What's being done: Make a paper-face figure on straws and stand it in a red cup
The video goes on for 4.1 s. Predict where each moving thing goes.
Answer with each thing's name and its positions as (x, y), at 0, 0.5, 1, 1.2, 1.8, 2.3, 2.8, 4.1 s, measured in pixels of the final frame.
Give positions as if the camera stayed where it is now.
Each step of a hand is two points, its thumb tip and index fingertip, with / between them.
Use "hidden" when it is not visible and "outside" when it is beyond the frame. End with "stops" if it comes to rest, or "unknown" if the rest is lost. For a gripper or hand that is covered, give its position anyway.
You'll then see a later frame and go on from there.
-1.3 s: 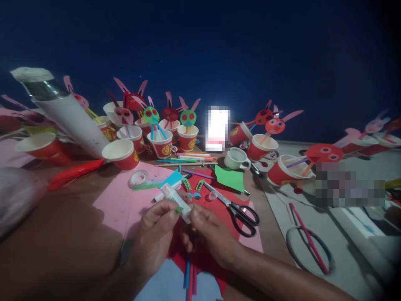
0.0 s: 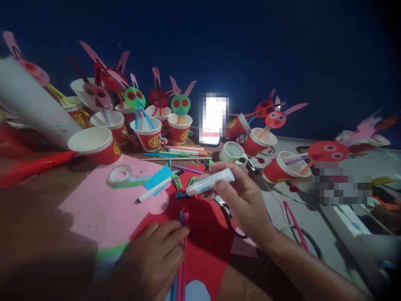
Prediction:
white glue tube: (211, 182) (196, 201) (193, 204) (192, 205) (192, 211) (191, 208) (192, 207) (194, 205)
left hand: (177, 255)/(188, 256) (175, 252)/(187, 255) (170, 255)/(187, 253) (170, 257)/(188, 254) (177, 245)/(185, 249) (178, 247)/(186, 251) (181, 244)/(186, 248) (182, 242)/(189, 246)
right hand: (216, 178)/(211, 173) (192, 208)/(190, 198) (189, 210)/(187, 200) (188, 212)/(185, 202) (190, 219)/(182, 208) (187, 215)/(184, 207) (187, 211)/(186, 203) (187, 209)/(188, 203)

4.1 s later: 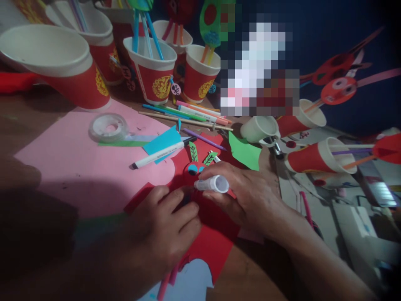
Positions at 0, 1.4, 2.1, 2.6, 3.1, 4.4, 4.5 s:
white glue tube: (212, 184) (205, 188) (211, 185) (220, 176) (205, 183) (198, 176) (197, 176)
left hand: (189, 224)/(194, 226) (192, 217)/(195, 223) (195, 220)/(195, 220) stops
right hand: (203, 188)/(201, 179) (200, 193)/(195, 184) (201, 189)/(203, 179) (217, 180)/(210, 169) (198, 191)/(196, 179) (197, 183)/(189, 168) (195, 183)/(189, 167)

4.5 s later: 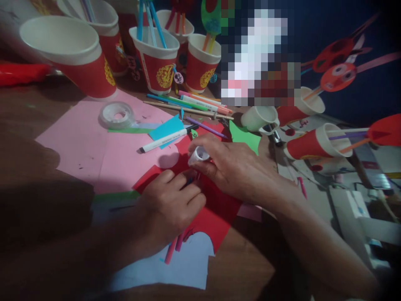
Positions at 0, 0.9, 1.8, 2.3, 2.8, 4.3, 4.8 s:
white glue tube: (199, 156) (266, 154) (236, 173) (202, 199) (203, 214) (208, 216) (208, 210)
small green paper cutout: hidden (204, 204) (205, 215) (205, 223) (205, 229) (208, 234) (204, 225)
left hand: (197, 196)/(197, 200) (196, 197)/(199, 198) (184, 191)/(191, 200) (208, 224)/(208, 231) (206, 238)/(214, 254) (218, 249)/(219, 262) (222, 246)/(223, 257)
right hand: (197, 162)/(191, 149) (285, 155)/(277, 147) (251, 186)/(239, 170) (221, 241)/(202, 221) (213, 275)/(195, 239) (239, 262)/(203, 260) (244, 233)/(202, 256)

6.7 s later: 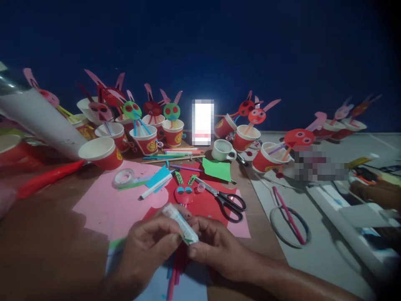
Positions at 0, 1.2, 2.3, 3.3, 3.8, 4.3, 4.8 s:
white glue tube: (181, 223) (180, 222) (176, 216) (174, 209) (176, 211) (141, 212) (147, 215)
small green paper cutout: (186, 240) (186, 241) hidden (191, 229) (192, 229) (192, 226) (188, 226)
left hand: (181, 236)/(182, 244) (184, 236)/(185, 244) (180, 230)/(175, 232) (184, 227)/(182, 233) (185, 230)/(189, 232) (147, 216)/(136, 180) (164, 220)/(155, 222)
right hand: (192, 256)/(191, 247) (197, 243)/(180, 261) (191, 260)/(192, 240) (199, 229)/(198, 226) (197, 228)/(201, 233) (196, 226)/(202, 232) (191, 228)/(198, 232)

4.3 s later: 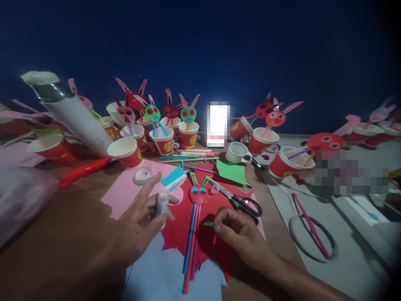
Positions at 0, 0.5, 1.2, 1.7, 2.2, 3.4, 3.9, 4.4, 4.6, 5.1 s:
white glue tube: (162, 207) (166, 210) (183, 221) (176, 217) (181, 227) (187, 240) (210, 184) (169, 158) stops
small green paper cutout: (209, 224) (205, 224) (205, 226) (199, 223) (198, 225) hidden (190, 221) (195, 224) (184, 209) (184, 204)
clear glue cap: (215, 189) (215, 189) (215, 189) (215, 189) (216, 197) (197, 240) (230, 181) (168, 152) (166, 153) (169, 150)
left hand: (168, 210)/(157, 177) (182, 216)/(173, 217) (203, 229)/(198, 226) (194, 222)/(188, 229) (187, 227)/(189, 232) (179, 238)/(182, 244) (180, 225)/(180, 229) (187, 224)/(184, 230) (180, 211)/(175, 217) (181, 205)/(173, 214)
right hand: (213, 224)/(218, 231) (208, 226)/(214, 231) (209, 227)/(214, 232) (223, 196)/(220, 192) (215, 199)/(210, 194) (191, 252)/(191, 236) (219, 188)/(212, 177) (169, 156)/(168, 157) (167, 157)/(165, 155) (175, 157)/(172, 147)

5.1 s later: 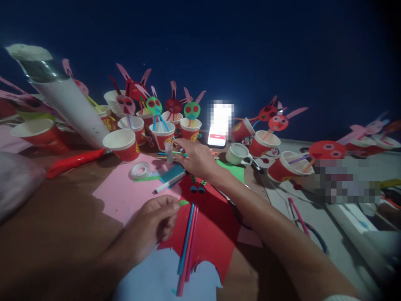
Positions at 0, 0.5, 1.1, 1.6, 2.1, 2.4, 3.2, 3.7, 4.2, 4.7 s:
small green paper cutout: (184, 203) (181, 198) (191, 205) (190, 218) (190, 219) (189, 210) (190, 215) (204, 194) (202, 195) (198, 198)
left hand: (180, 204)/(172, 214) (179, 200)/(171, 211) (189, 207)/(182, 214) (184, 212)/(182, 215) (185, 221)/(183, 226) (185, 215)/(184, 221) (189, 216)/(185, 221) (189, 228)/(198, 219) (193, 229)/(200, 218) (192, 228)/(200, 220)
right hand: (176, 153)/(173, 143) (192, 195)/(189, 196) (190, 210)/(193, 210) (190, 219)/(194, 222) (192, 226)/(197, 231) (192, 217)/(197, 220) (200, 216)/(202, 219) (211, 193)/(213, 199) (208, 194)/(208, 201) (206, 195)/(206, 201)

